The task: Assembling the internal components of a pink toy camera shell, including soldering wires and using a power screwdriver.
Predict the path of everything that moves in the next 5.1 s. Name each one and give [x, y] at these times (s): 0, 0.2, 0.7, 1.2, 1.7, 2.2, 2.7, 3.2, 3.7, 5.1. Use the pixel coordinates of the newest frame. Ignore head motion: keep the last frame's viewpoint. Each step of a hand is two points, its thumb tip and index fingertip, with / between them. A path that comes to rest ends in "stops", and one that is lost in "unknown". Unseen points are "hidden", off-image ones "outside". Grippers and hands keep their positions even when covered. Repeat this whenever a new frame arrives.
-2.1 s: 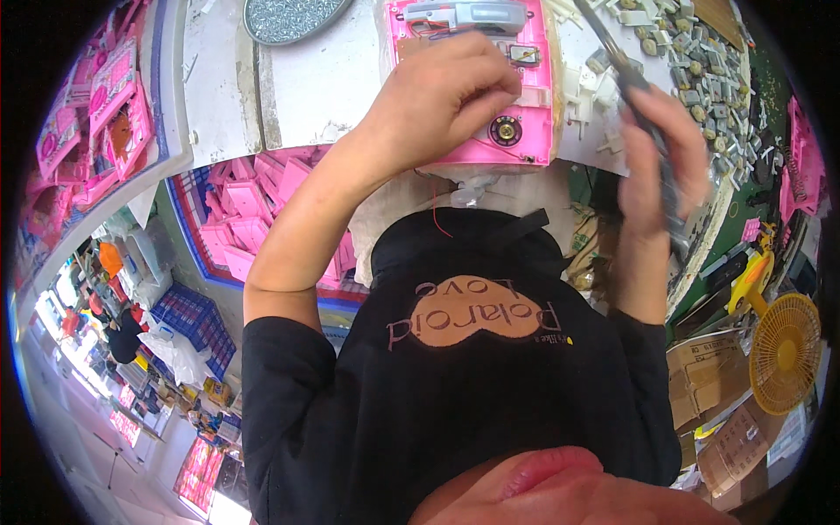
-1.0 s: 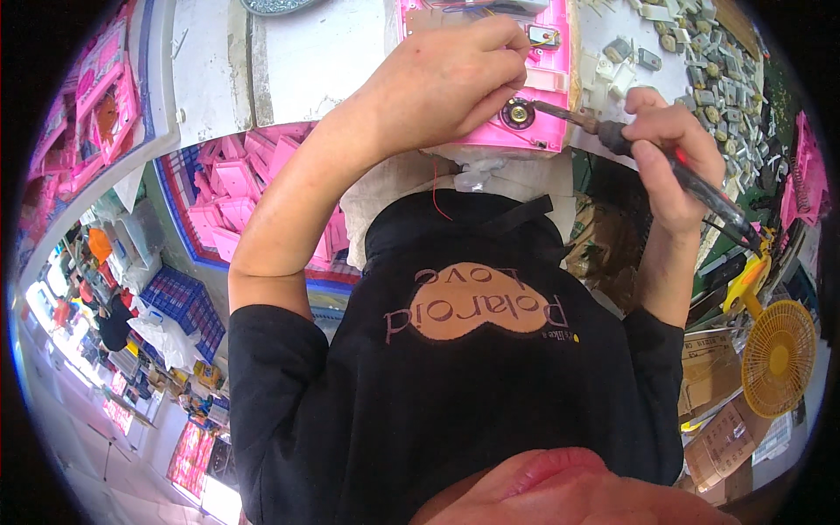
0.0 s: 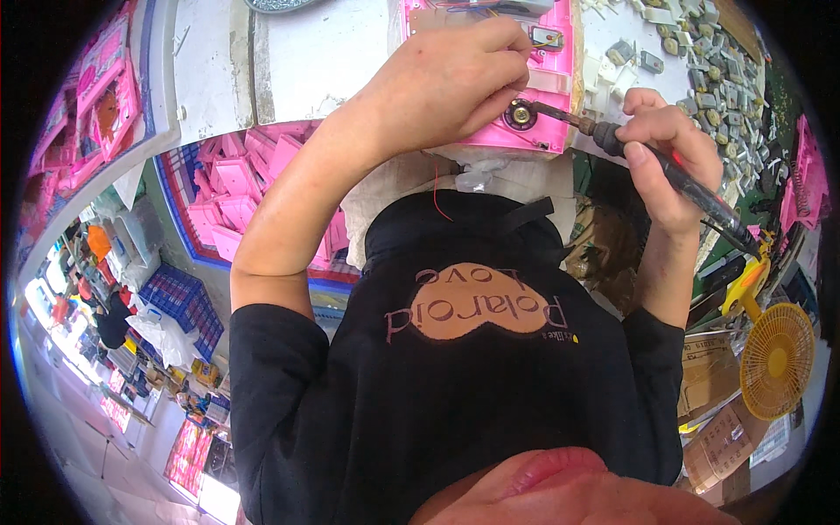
soldering iron: [644, 154] [658, 162] [649, 155] [641, 153] [781, 253] hidden hidden hidden hidden hidden
pink toy shell with speaker and circuit board: [508, 75] [508, 73] [513, 72] [511, 74] [524, 52] [533, 55] [508, 57] [509, 69] [533, 68] [505, 65]
left hand: [515, 88]/[513, 75] [515, 89]/[514, 77] [510, 94]/[512, 85] [508, 96]/[515, 85] [488, 100]/[492, 89] [481, 92]/[511, 73] [490, 99]/[515, 75] [523, 42]/[504, 28] [518, 39]/[506, 30] [538, 5]/outside
right hand: [626, 147]/[624, 132] [647, 158]/[647, 136] [635, 150]/[635, 132] [623, 148]/[623, 133] [784, 274]/[786, 269] [800, 244]/[799, 237] [599, 73]/[602, 57] [554, 34]/[582, 42] [552, 68]/[561, 57] unknown

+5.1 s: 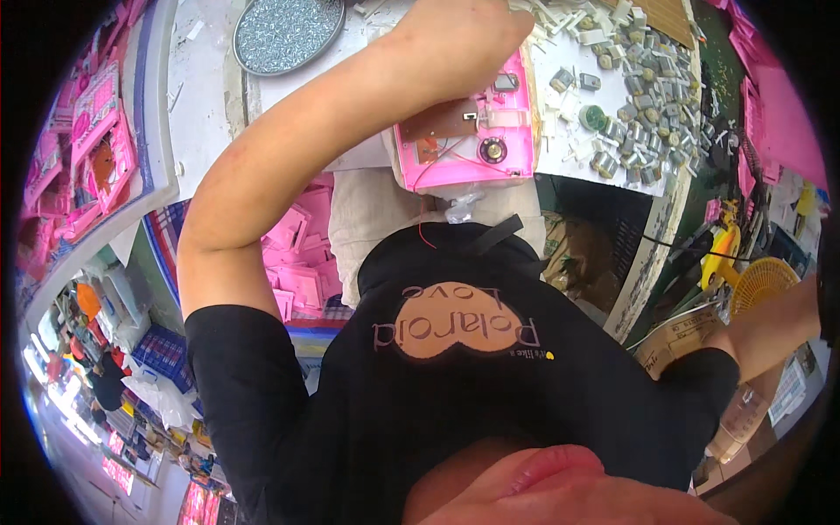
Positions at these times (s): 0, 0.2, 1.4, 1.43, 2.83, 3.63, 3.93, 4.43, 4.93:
pink toy shell with speaker and circuit board: [466, 121] [466, 121] [460, 183] [459, 183] [457, 183] [468, 183] [468, 183] [468, 183] hidden
pink plastic back cover: hidden [686, 107] [457, 104] stops
left hand: [483, 53]/[493, 27] [475, 67]/outside [423, 135]/[386, 87] [422, 137]/[386, 89] [410, 180]/[408, 113] [265, 40]/[260, 52] [392, 56]/[384, 57] [395, 70]/[395, 59] [498, 143]/[506, 154]

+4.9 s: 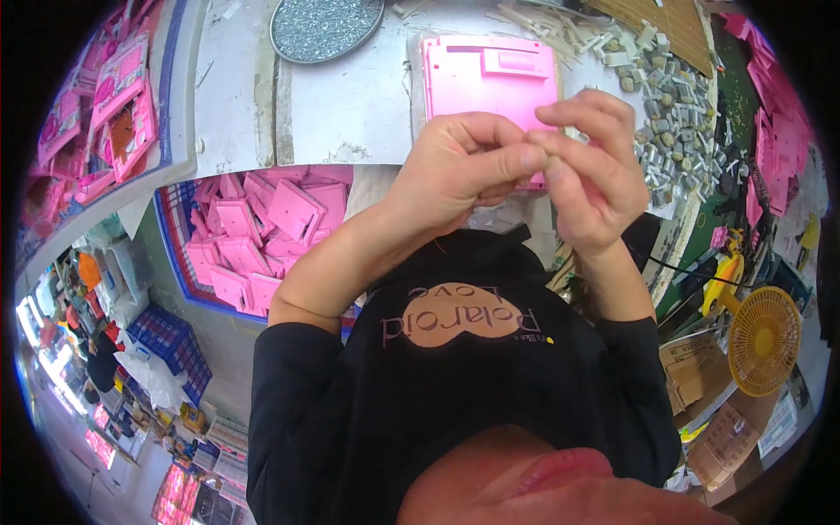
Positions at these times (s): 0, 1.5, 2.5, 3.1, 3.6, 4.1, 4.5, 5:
pink plastic back cover: [488, 98] [488, 98] [488, 98] [490, 101] [495, 116] [495, 116] [501, 123] [502, 121]
left hand: [528, 151]/[534, 162] [438, 52]/[442, 30] [493, 121]/[489, 111] [522, 155]/[523, 141] [324, 21]/[309, 22] [405, 81]/[392, 74] [489, 180]/[490, 167] [489, 183]/[492, 168]
right hand: [538, 158]/[532, 134] [588, 59]/[586, 47] outside [549, 44]/[546, 38] unknown

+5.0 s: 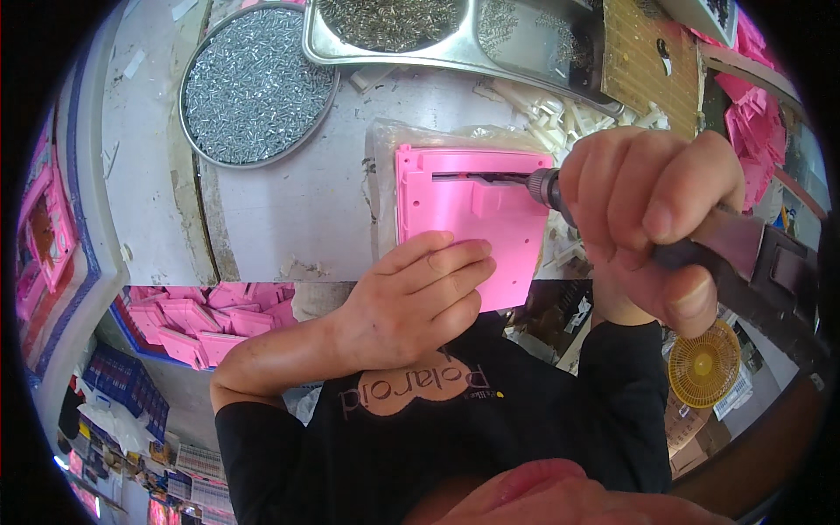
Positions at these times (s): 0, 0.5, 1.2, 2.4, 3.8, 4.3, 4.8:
pink plastic back cover: [472, 220] [476, 218] [477, 223] [473, 213] [464, 205] [470, 208] [473, 232]
power screwdriver: [709, 249] [725, 292] [722, 248] [648, 411] [693, 357] [726, 277] [631, 453]
left hand: [461, 308]/[467, 303] [460, 302]/[466, 297] [464, 308]/[468, 301] [482, 279]/[482, 274] [473, 283]/[481, 277] [479, 285]/[482, 281] [443, 266]/[451, 267]
right hand: [695, 354]/[680, 232] [715, 384]/[713, 267] [715, 375]/[714, 261] [620, 407]/[630, 374] [629, 346]/[640, 326] [693, 280]/[682, 233] [642, 517]/[634, 504]

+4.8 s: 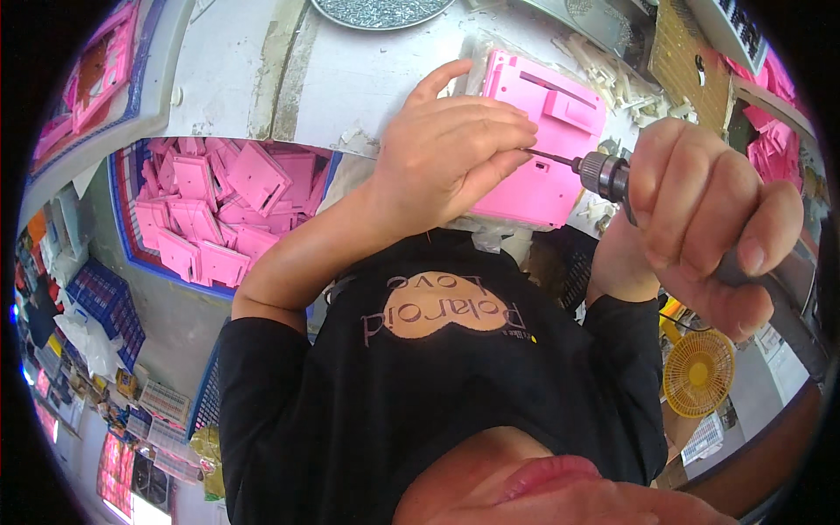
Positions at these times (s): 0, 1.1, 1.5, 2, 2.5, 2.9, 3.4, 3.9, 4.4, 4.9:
pink plastic back cover: [541, 138] [515, 146] [515, 146] [515, 146] [515, 146] [515, 146] [515, 146] [515, 146] [530, 128] [530, 145]
power screwdriver: [722, 243] [644, 42] [667, 105] [643, 315] [466, 366] [476, 349] [467, 464] [406, 487] [472, 420] [731, 329]
left hand: [514, 154]/[526, 147] outside outside [481, 132]/[485, 118] outside outside [461, 143]/[462, 132] [457, 192]/[468, 182] [451, 193]/[495, 160] [523, 172]/[569, 162]
right hand: [737, 360]/[746, 280] [614, 31]/[595, 23] [587, 59]/[586, 69] [719, 264]/[686, 180] [557, 234]/[540, 181] [470, 223]/[499, 196] [640, 370]/[608, 311] [595, 379]/[577, 314] [449, 290]/[482, 260] [712, 253]/[715, 226]

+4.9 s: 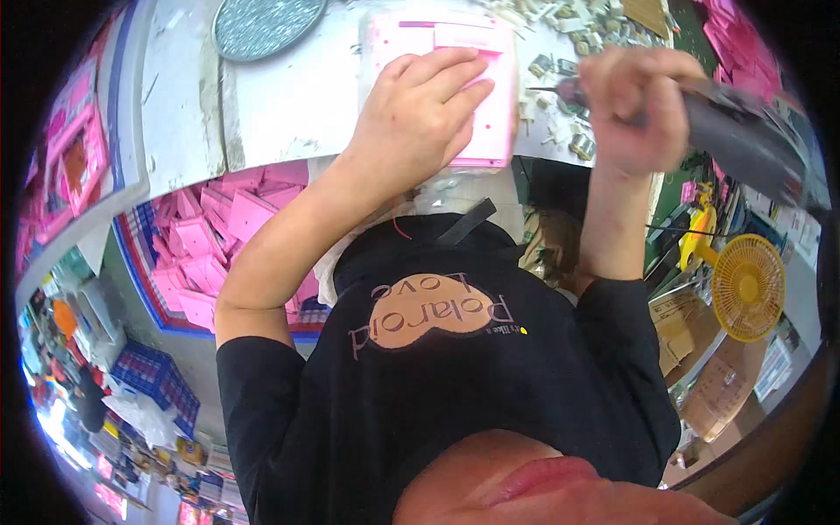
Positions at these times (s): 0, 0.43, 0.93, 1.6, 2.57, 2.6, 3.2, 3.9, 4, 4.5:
power screwdriver: [709, 121] [701, 108] [707, 140] hidden hidden hidden hidden hidden hidden hidden
left hand: [449, 116]/[486, 86] [455, 116]/[488, 90] [448, 57]/[436, 22] [209, 233]/[198, 242] unknown
right hand: [668, 94]/[647, 57] [631, 76]/[612, 75] [741, 135]/[727, 108] [731, 59]/[711, 25] unknown

